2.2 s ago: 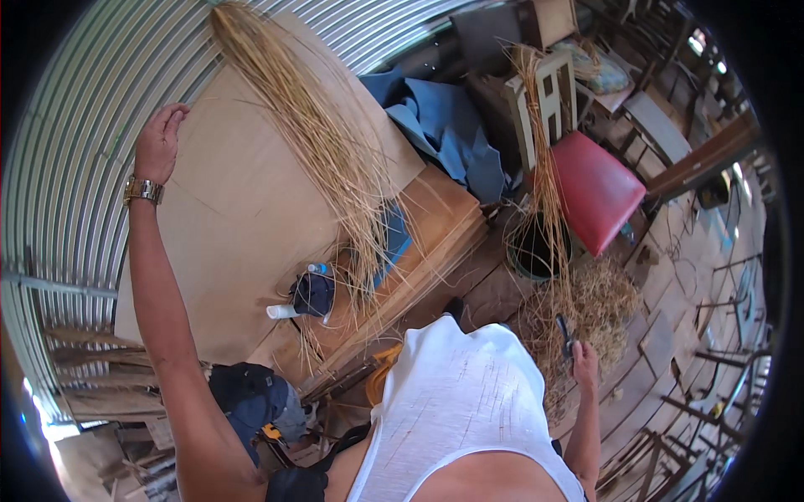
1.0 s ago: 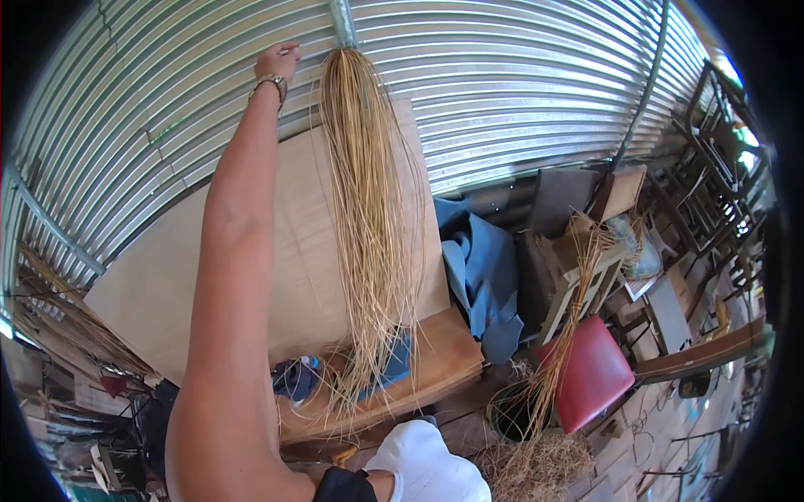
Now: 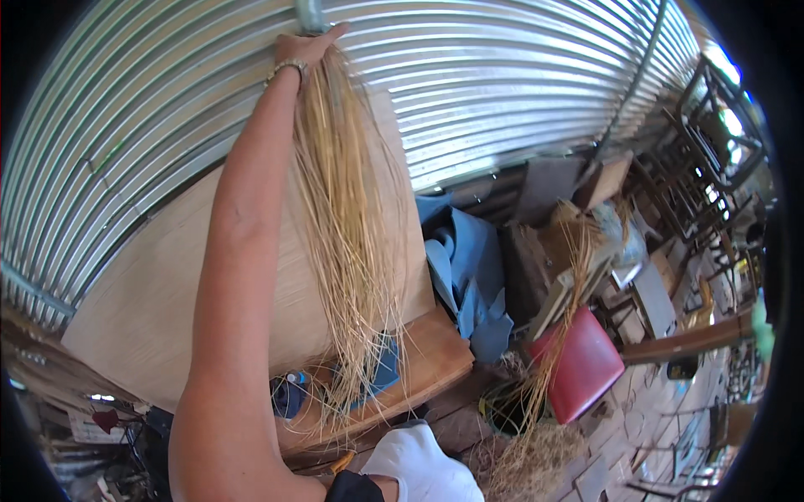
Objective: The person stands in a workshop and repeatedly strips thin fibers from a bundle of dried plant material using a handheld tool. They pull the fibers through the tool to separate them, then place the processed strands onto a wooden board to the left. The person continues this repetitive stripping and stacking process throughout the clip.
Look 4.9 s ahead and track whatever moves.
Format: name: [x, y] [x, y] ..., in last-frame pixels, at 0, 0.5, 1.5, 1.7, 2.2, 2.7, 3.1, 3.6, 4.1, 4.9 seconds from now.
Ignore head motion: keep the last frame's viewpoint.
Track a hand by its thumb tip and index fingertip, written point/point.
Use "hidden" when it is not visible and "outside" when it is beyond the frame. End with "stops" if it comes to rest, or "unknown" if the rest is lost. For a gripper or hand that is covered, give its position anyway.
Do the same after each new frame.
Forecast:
black-handled knife: hidden outside outside outside hidden hidden hidden outside outside [446, 497]
thin tied bundle of brown rattan strands: [559, 336] [559, 336] [559, 336] [559, 336] [559, 336] [502, 363] [500, 358] [511, 407] [511, 410] [533, 415]
left hand: [339, 37]/[297, 41] [361, 79]/[299, 57] [460, 431]/[448, 422] [467, 440]/[464, 430] [519, 444]/[518, 440] [510, 432]/[510, 427] [485, 432]/[487, 425] [488, 465]/[485, 462] [478, 474]/[473, 471] [500, 468]/[500, 469]

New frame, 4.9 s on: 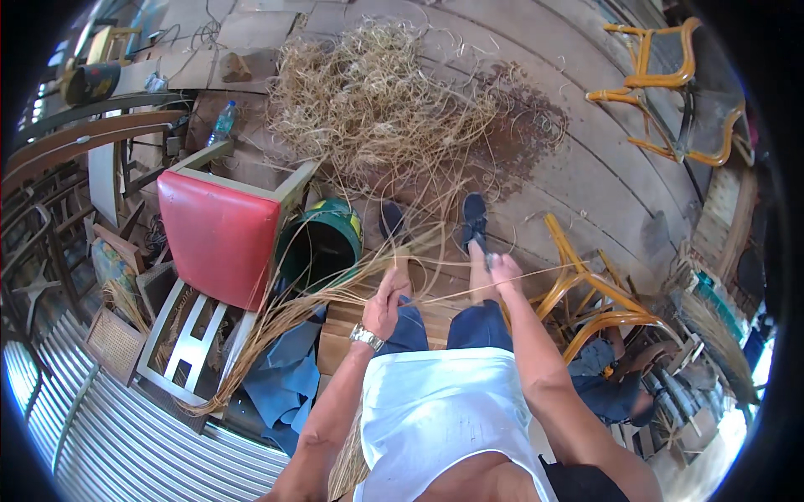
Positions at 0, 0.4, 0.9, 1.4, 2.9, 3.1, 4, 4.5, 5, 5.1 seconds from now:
black-handled knife: [484, 251] [548, 281] [551, 245] [681, 202] [667, 222] [661, 214] [706, 178] [532, 252] [542, 235] [523, 253]
thin tied bundle of brown rattan strands: [308, 302] [290, 355] [333, 452] outside outside stops
single long rattan strand: [462, 292] [475, 280] [523, 286] [628, 225] [580, 250] [557, 182] [524, 243] [544, 283] [548, 287] [538, 287]
left hand: [398, 293]/[398, 277] [415, 290]/[413, 294] [471, 296]/[464, 295] [545, 250]/[531, 249] [399, 246]/[385, 244] [312, 224]/[296, 226] [288, 348]/[285, 349] [536, 296]/[522, 292] [536, 305]/[526, 296] [515, 301]/[506, 295]
right hand: [494, 255]/[497, 263] [564, 279]/[559, 291] [581, 248]/[581, 256] [690, 213]/[681, 208] [680, 233]/[675, 244] [668, 224]/[660, 231] [707, 190]/[698, 192] [573, 253]/[574, 253] [579, 239]/[572, 247] [563, 252]/[559, 258]

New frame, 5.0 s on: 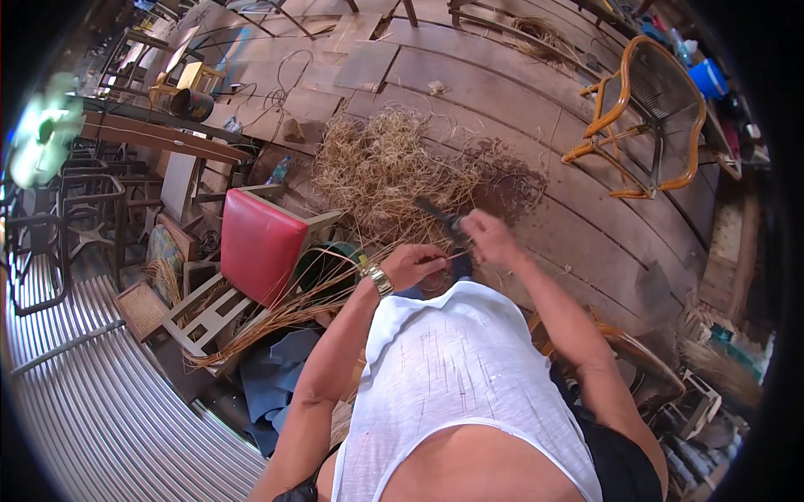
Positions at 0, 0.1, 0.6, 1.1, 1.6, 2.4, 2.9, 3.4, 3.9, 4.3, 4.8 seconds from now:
black-handled knife: [443, 220] [431, 232] [568, 219] [498, 251] [403, 256] [451, 215] [485, 194] [514, 192] [489, 216] stops
single long rattan strand: [452, 256] [446, 257] [443, 252] [448, 234] [429, 217] [425, 260] [448, 245] [452, 253] [458, 241] [462, 249] [457, 270]
left hand: [439, 263]/[439, 264] [425, 261]/[424, 263] [299, 268]/[298, 272] [397, 204]/[399, 206] [446, 166]/[445, 168] [393, 290]/[387, 296] [398, 278]/[389, 263] [380, 302]/[372, 306] [429, 264]/[417, 246] [432, 275]/[425, 287] [404, 280]/[393, 257]
right hand: [471, 221]/[473, 231] [461, 230]/[464, 240] [581, 222]/[582, 235] [515, 247]/[519, 251] [418, 256]/[426, 260] [464, 211]/[471, 221] [497, 197]/[503, 213] [524, 195]/[528, 208] [503, 217]/[507, 233] stops

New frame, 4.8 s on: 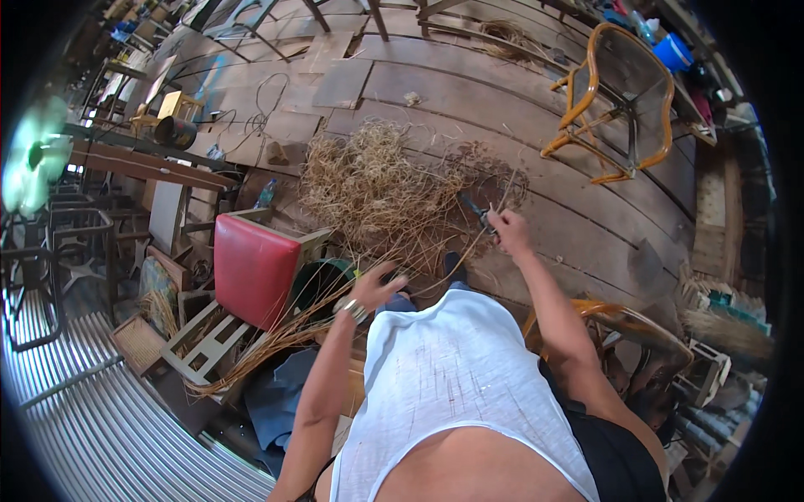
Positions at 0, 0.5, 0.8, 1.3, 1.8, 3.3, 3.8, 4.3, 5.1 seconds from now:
black-handled knife: [480, 213] [495, 208] [555, 196] [447, 228] [645, 200] [449, 229] [439, 232] [428, 231] [495, 202]
single long rattan strand: [455, 267] [459, 248] [459, 275] [455, 246] [446, 280] [441, 241] [437, 246] [445, 256] [425, 278]
left hand: [405, 283]/[390, 263] [415, 283]/[403, 298] [336, 325]/[329, 324] [449, 249]/[445, 264] [257, 346]/[253, 350] [422, 244]/[420, 242] [431, 222]/[421, 213] [443, 258]/[436, 263] [333, 351]/[321, 345]
right hand: [491, 212]/[496, 229] [512, 205]/[514, 217] [564, 199]/[564, 209] [464, 228]/[469, 242] [648, 206]/[642, 214] [474, 230]/[478, 228] [449, 229]/[453, 232] [444, 232]/[451, 241] [504, 198]/[508, 210]

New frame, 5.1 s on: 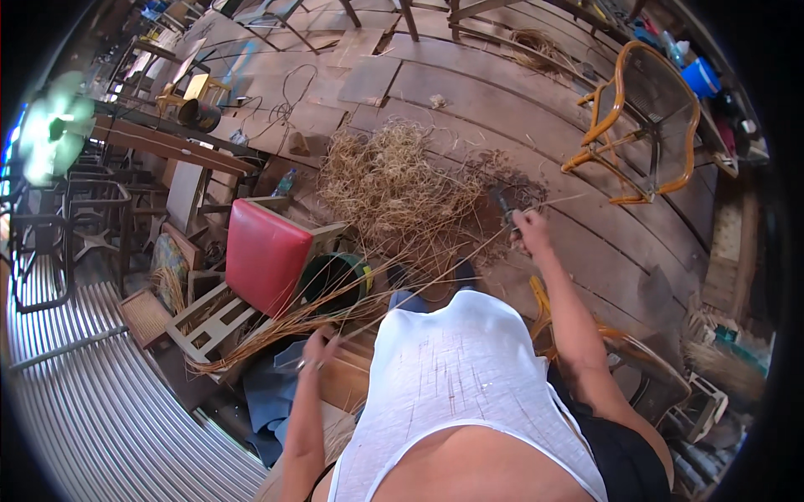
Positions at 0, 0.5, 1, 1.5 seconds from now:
black-handled knife: [506, 212] [495, 225] [656, 151] [375, 257]
single long rattan strand: [430, 282] [475, 259] [406, 286] [391, 273]
left hand: [334, 345]/[324, 338] [447, 283]/[438, 289] [253, 408]/[250, 412] [381, 283]/[381, 282]
right hand: [515, 209]/[519, 221] [506, 225]/[509, 236] [662, 153]/[660, 166] [388, 250]/[400, 253]

